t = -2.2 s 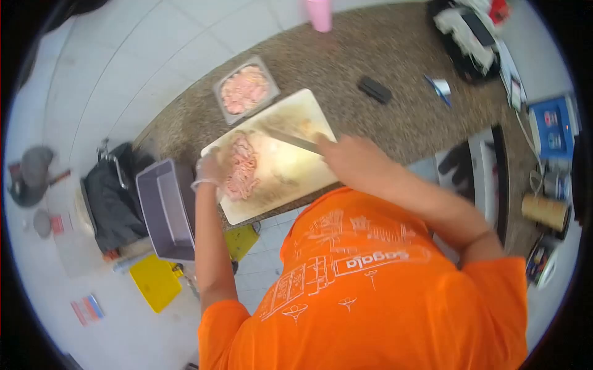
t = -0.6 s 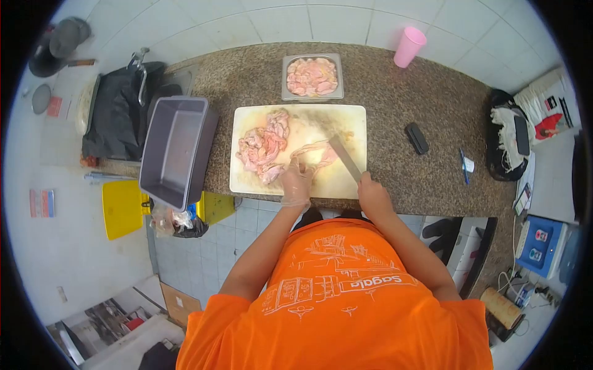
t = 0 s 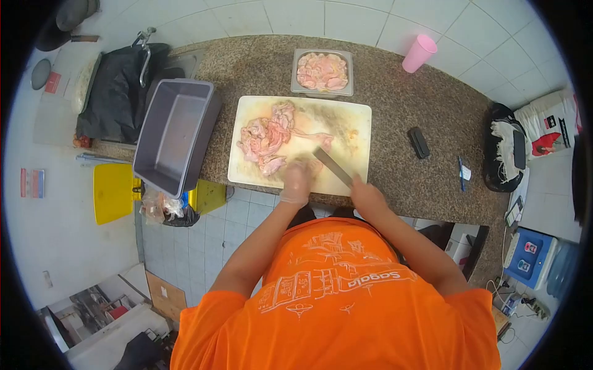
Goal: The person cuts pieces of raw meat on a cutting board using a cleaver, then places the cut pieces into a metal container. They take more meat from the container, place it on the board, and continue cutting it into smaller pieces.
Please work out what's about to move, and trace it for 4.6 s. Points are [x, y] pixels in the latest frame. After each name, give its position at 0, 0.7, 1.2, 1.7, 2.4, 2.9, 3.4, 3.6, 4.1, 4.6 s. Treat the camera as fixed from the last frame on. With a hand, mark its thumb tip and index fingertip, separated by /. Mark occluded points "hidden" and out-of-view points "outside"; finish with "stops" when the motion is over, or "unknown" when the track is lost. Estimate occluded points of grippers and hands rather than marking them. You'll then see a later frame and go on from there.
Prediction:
steel cleaver: [336, 169] [374, 187] [390, 179] [354, 160] [346, 168] [347, 167] [330, 146] [319, 132] [329, 174] [331, 176]
long pale strip of raw meat: [319, 142] [330, 150] [338, 131] [329, 148] [330, 144] [325, 146] [326, 160] [325, 163] [327, 142] [327, 142]
left hand: [309, 166]/[308, 165] [327, 146]/[334, 138] [354, 122]/[351, 123] [319, 155]/[312, 153] [298, 146]/[300, 151] [328, 152]/[326, 154] [319, 170]/[319, 169] [317, 168]/[313, 166] [306, 177]/[306, 176] [307, 174]/[296, 172]
right hand: [353, 188]/[358, 185] [387, 215]/[392, 212] [396, 204]/[401, 201] [367, 185]/[369, 182] [360, 193]/[363, 192] [359, 192]/[364, 187] [344, 168]/[345, 164] [334, 153]/[335, 147] [346, 194]/[351, 190] [350, 197]/[354, 192]

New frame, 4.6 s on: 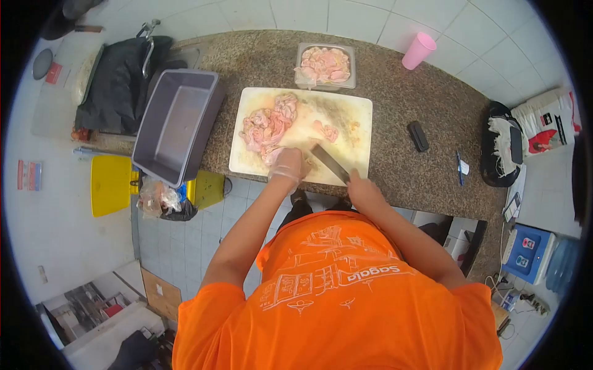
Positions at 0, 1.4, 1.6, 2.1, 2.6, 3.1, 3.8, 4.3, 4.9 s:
steel cleaver: [334, 166] [387, 106] [388, 108] [394, 127] [351, 150] [325, 119] [393, 174] [398, 171] [404, 181]
long pale strip of raw meat: [329, 133] [321, 104] [329, 57] hidden hidden hidden hidden hidden hidden
small pale piece of raw meat: [304, 79] [304, 79] [305, 78] [308, 75] [317, 135] [324, 147] [335, 78] hidden hidden
left hand: [310, 164]/[298, 162] [327, 103]/[323, 103] [329, 59]/[322, 61] [313, 71]/[309, 69] [321, 140]/[314, 138] [317, 154]/[320, 151] [341, 81]/[334, 84] [342, 68]/[339, 53] [343, 49]/[335, 47]
right hand: [351, 187]/[356, 182] [397, 139]/[399, 118] [397, 143]/[399, 125] [400, 161]/[403, 143] [363, 178]/[364, 170] [339, 143]/[342, 139] [398, 199]/[402, 196] [403, 197]/[406, 195] [409, 207]/[410, 205]

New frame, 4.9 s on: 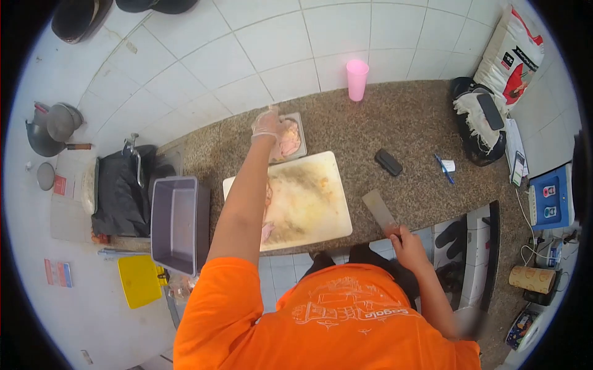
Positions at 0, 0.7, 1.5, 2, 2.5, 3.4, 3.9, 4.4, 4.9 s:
steel cleaver: [382, 215] [384, 203] [349, 191] [340, 211] [347, 219] [319, 214] [334, 221] [325, 220] [294, 201]
pink piece of raw meat: hidden hidden hidden hidden [253, 197] [303, 219] [293, 212] [304, 217] [299, 217]
left hand: [285, 119]/[279, 119] [293, 144]/[294, 126] [253, 202]/[246, 200] [264, 200]/[264, 180] [253, 198]/[251, 197] [301, 216]/[299, 219] [287, 201]/[290, 202] [300, 219]/[295, 216] [303, 224]/[303, 217]
right hand: [394, 237]/[396, 234] [396, 226]/[400, 222] [367, 211]/[371, 203] [358, 231]/[364, 224] [361, 241]/[367, 234] [339, 230]/[339, 226] [352, 241]/[354, 233] [342, 237]/[346, 234] [311, 216]/[316, 210]

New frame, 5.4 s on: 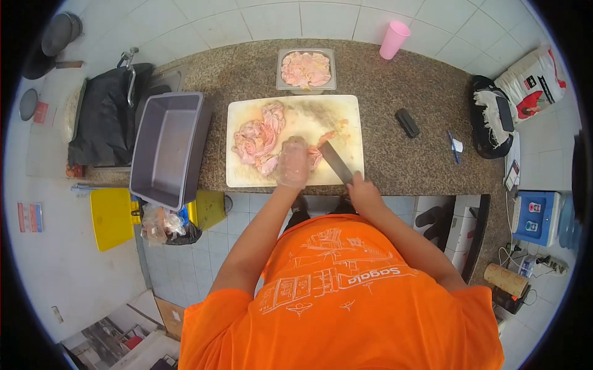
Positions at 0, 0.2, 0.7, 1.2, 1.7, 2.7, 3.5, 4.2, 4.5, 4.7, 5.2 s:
steel cleaver: [338, 164] [338, 150] [334, 165] [308, 152] [336, 158] [331, 165] [345, 156] [323, 69] [343, 88] [367, 101] [347, 141]
pink piece of raw meat: [314, 155] [315, 156] [313, 158] [305, 164] [306, 149] [308, 154] [314, 152] [309, 64] hidden hidden hidden
left hand: [312, 151]/[304, 148] [314, 153]/[307, 154] [306, 150]/[303, 151] [308, 167]/[304, 167] [304, 157]/[305, 156] [304, 163]/[298, 165] [309, 157]/[302, 152] [317, 64]/[311, 74] [317, 119]/[310, 114] [322, 155]/[316, 155] [318, 63]/[317, 59]
right hand: [350, 185]/[356, 183] [348, 173]/[355, 169] [348, 184]/[352, 182] [326, 170]/[331, 166] [349, 179]/[352, 177] [346, 187]/[353, 183] [359, 180]/[363, 179] [338, 96]/[336, 81] [365, 116]/[356, 97] [388, 133]/[384, 113] [366, 159]/[365, 157]

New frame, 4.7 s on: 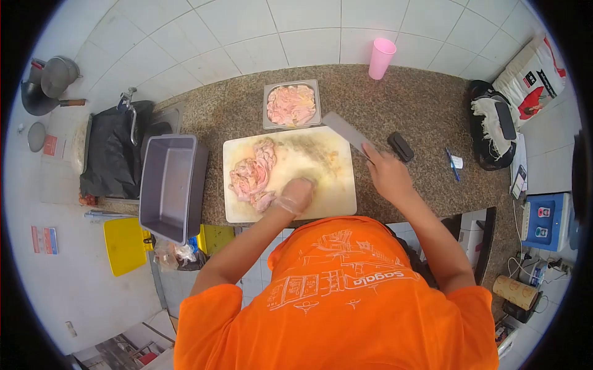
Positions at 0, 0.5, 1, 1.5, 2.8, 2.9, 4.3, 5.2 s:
steel cleaver: [350, 135] [336, 175] [345, 167] [336, 182] [292, 164] [294, 166] [328, 198] [356, 189]
large pink piece of raw meat: hidden hidden hidden [232, 170] [305, 188] [305, 187] [307, 200] [307, 175]
left hand: [313, 190]/[308, 189] [298, 100]/[297, 95] [258, 170]/[253, 166] [228, 166]/[229, 164] [304, 197]/[306, 192] [301, 196]/[302, 191] [309, 200]/[308, 200] [303, 170]/[301, 167]
right hand: [373, 166]/[369, 145] [356, 192]/[355, 188] [359, 191]/[359, 183] [354, 205]/[352, 198] [311, 181]/[314, 177] [314, 184]/[317, 179] [346, 218]/[349, 213] [365, 212]/[369, 211]

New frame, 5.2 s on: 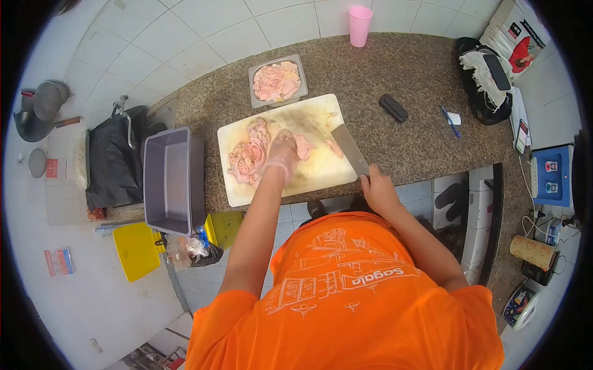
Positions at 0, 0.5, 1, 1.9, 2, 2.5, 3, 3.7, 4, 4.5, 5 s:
steel cleaver: [352, 153] [332, 160] [329, 163] [315, 156] [294, 142] [320, 158] [329, 164] [333, 170] [305, 168] [312, 172] [307, 173]
large pink piece of raw meat: [301, 147] [307, 165] [309, 166] [309, 181] [310, 180] [302, 181] [305, 165] [304, 166] [299, 178] [293, 182] [290, 182]
left hand: [297, 143]/[294, 139] [299, 166]/[290, 164] [312, 164]/[304, 157] [308, 171]/[304, 170] [308, 168]/[304, 169] [289, 162]/[288, 159] [297, 169]/[294, 168] [294, 177]/[291, 173] [296, 185]/[297, 182] [281, 182]/[278, 181] [287, 189]/[288, 186]
right hand: [365, 176]/[369, 175] [350, 180]/[355, 178] [347, 182]/[353, 181] [338, 172]/[338, 169] [318, 159]/[318, 155] [342, 177]/[347, 172] [349, 183]/[353, 180] [353, 190]/[357, 183] [327, 184]/[329, 177] [330, 195]/[335, 189] [325, 189]/[329, 183]

